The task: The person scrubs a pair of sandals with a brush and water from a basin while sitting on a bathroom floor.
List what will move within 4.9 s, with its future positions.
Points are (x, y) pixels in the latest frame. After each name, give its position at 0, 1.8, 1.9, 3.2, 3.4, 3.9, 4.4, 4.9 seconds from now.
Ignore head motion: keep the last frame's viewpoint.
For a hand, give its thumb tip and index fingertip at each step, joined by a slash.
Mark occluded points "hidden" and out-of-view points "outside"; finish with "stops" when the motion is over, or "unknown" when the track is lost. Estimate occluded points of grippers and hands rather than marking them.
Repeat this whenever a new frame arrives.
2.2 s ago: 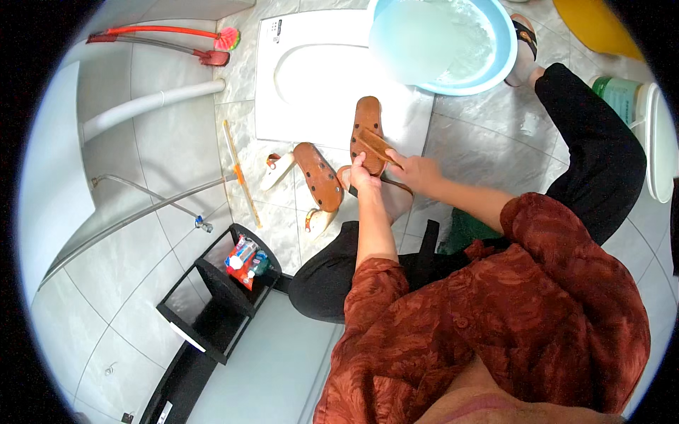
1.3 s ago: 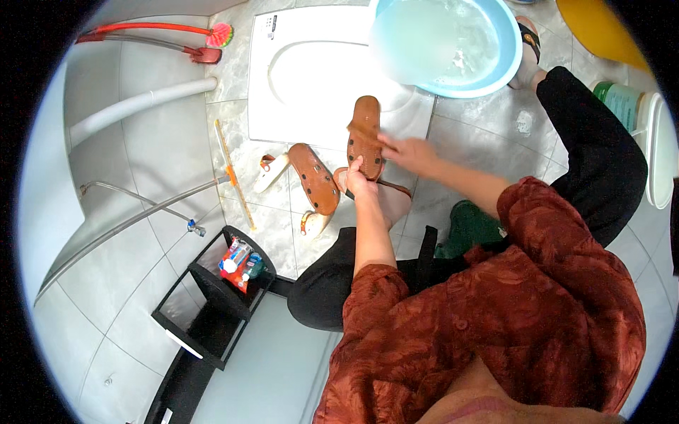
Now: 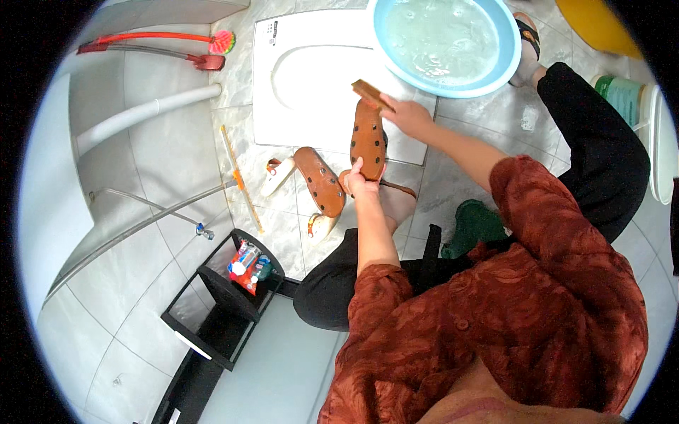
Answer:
brown sandal with black straps: (368, 141) (361, 137) (360, 138) (360, 119) (361, 132) (363, 148) stops
wooden scrub brush with red bristles: (376, 98) (364, 109) (366, 122) (388, 100) (377, 108) (371, 117) (383, 112) (432, 52)
left hand: (358, 157)/(359, 154) (369, 167)/(364, 167) (369, 168)/(363, 169) (366, 145)/(358, 129) (357, 150)/(352, 140) (351, 172)/(348, 175) (353, 169)/(350, 173) (346, 171)/(334, 166)
right hand: (382, 115)/(382, 97) (376, 116)/(370, 98) (380, 132)/(372, 112) (395, 120)/(395, 104) (392, 131)/(389, 115) (385, 138)/(381, 123) (396, 126)/(398, 117) (430, 64)/(435, 48)

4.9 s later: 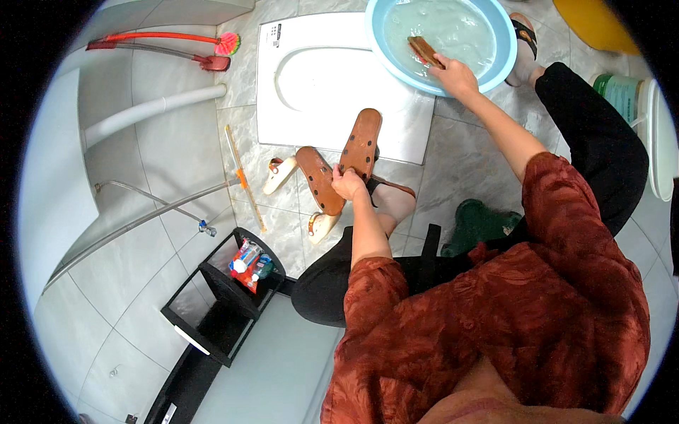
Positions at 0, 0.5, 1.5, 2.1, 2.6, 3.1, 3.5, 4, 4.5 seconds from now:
brown sandal with black straps: (361, 145) (361, 144) (373, 134) (371, 139) (367, 138) (367, 139) (368, 138) (375, 133) (379, 138)
wooden scrub brush with red bristles: (429, 54) (391, 127) (381, 106) (373, 131) (376, 129) (378, 140) (368, 97) (428, 43) (362, 99)
left hand: (346, 171)/(334, 166) (351, 165)/(335, 160) (383, 147)/(357, 134) (379, 145)/(357, 138) (380, 147)/(354, 137) (379, 147)/(352, 136) (378, 149)/(351, 136) (376, 125)/(377, 126) (375, 124)/(377, 125)
right hand: (426, 65)/(432, 50) (402, 149)/(395, 130) (399, 131)/(390, 109) (393, 150)/(381, 130) (396, 145)/(386, 125) (395, 150)/(384, 132) (385, 108)/(379, 90) (434, 66)/(439, 54) (379, 119)/(374, 99)

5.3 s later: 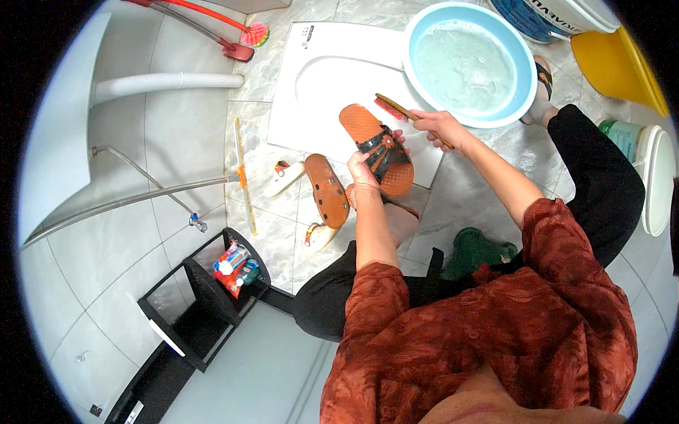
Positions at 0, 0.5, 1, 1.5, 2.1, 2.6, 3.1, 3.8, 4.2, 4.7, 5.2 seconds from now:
brown sandal with black straps: (377, 148) (390, 149) (394, 148) (379, 145) (390, 146) (393, 147) (392, 150) (383, 147) (383, 150) (390, 144) (366, 127)
wooden scrub brush with red bristles: (400, 110) (407, 107) (465, 85) (397, 111) (395, 118) (386, 114) (400, 126) (392, 96) (381, 104) (399, 107) (415, 90)
left hand: (367, 155)/(387, 129) (374, 140)/(387, 136) (394, 153)/(396, 134) (380, 145)/(374, 124) (389, 144)/(383, 126) (391, 145)/(385, 126) (383, 139)/(384, 127) (375, 136)/(378, 124) (385, 150)/(377, 131) (381, 147)/(373, 126) (370, 131)/(356, 105)
right hand: (417, 125)/(411, 115) (414, 116)/(407, 109) (463, 104)/(467, 84) (411, 137)/(408, 114) (413, 134)/(400, 120) (411, 128)/(393, 114) (428, 135)/(410, 122) (416, 115)/(404, 96) (404, 120)/(390, 103) (420, 125)/(401, 109) (425, 110)/(422, 91)

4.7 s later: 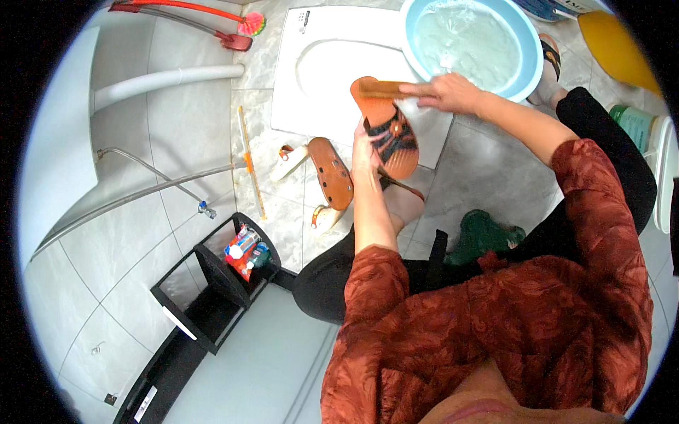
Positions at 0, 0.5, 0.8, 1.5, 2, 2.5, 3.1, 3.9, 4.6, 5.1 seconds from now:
brown sandal with black straps: (386, 128) (359, 112) (363, 102) (371, 104) (364, 110) (347, 124) (336, 118) (351, 107) (341, 108) (331, 95)
wooden scrub brush with red bristles: (392, 90) (408, 72) (414, 87) (396, 63) (408, 68) (403, 81) (360, 138) (390, 72) (374, 68) (392, 51)
left hand: (377, 132)/(368, 111) (362, 117)/(347, 91) (361, 105)/(347, 84) (365, 119)/(358, 93) (354, 107)/(357, 95) (340, 123)/(342, 111) (326, 123)/(326, 116) (343, 117)/(340, 102) (330, 104)/(334, 102) (317, 109)/(320, 102)
right hand: (415, 107)/(394, 92) (419, 92)/(415, 72) (419, 107)/(419, 91) (413, 115)/(403, 65) (413, 100)/(415, 65) (412, 108)/(407, 80) (411, 139)/(375, 129) (394, 120)/(394, 107) (394, 113)/(395, 100) (399, 82)/(411, 78)

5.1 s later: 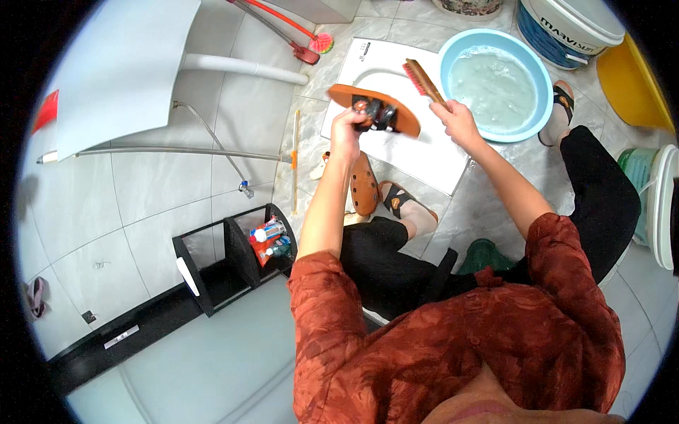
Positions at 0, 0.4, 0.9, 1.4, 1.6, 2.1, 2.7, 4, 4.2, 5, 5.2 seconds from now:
brown sandal with black straps: (375, 109) (386, 124) (376, 121) (360, 106) (359, 99) (347, 94) (346, 95) (351, 113) (351, 113) (330, 144) (328, 146)
wooden scrub brush with red bristles: (426, 84) (413, 108) (428, 82) (479, 87) (442, 90) (410, 108) (399, 101) (460, 155) (456, 146) (477, 91) (460, 101)
left hand: (362, 117)/(365, 112) (350, 133)/(370, 114) (358, 126)/(365, 117) (352, 114)/(353, 108) (355, 107)/(354, 101) (344, 101)/(339, 92) (343, 99)/(339, 96) (343, 98)/(343, 106) (341, 98)/(341, 105) (317, 136)/(319, 138) (314, 137)/(315, 140)
right hand: (427, 107)/(440, 109) (402, 125)/(407, 127) (422, 113)/(435, 102) (476, 110)/(486, 91) (442, 117)/(445, 92) (416, 138)/(413, 110) (407, 133)/(401, 104) (466, 173)/(460, 168) (467, 167)/(454, 160) (482, 117)/(481, 91) (468, 127)/(463, 101)

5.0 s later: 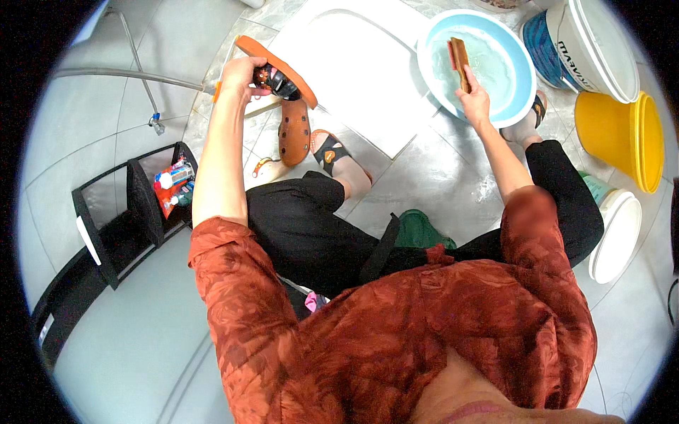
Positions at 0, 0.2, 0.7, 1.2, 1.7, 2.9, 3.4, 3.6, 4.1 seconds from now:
brown sandal with black straps: (277, 72) (273, 74) (247, 135) (269, 120) (267, 124) (283, 105) (266, 119) (272, 116) (269, 121)
wooden scrub brush with red bristles: (462, 67) (442, 69) (391, 147) (375, 130) (435, 123) (409, 142) (377, 79) (352, 115) (321, 102)
left hand: (264, 59)/(264, 63) (259, 61)/(259, 64) (238, 131)/(240, 133) (252, 122)/(255, 122) (251, 130)/(253, 132) (265, 113)/(268, 112) (254, 128)/(257, 128) (259, 125)/(262, 124) (261, 127)/(264, 128)
right hand: (456, 92)/(465, 68) (440, 97)/(445, 71) (407, 163)/(395, 148) (389, 147)/(377, 131) (446, 147)/(440, 128) (419, 163)/(410, 142) (383, 101)/(382, 80) (370, 135)/(356, 116) (340, 123)/(323, 105)

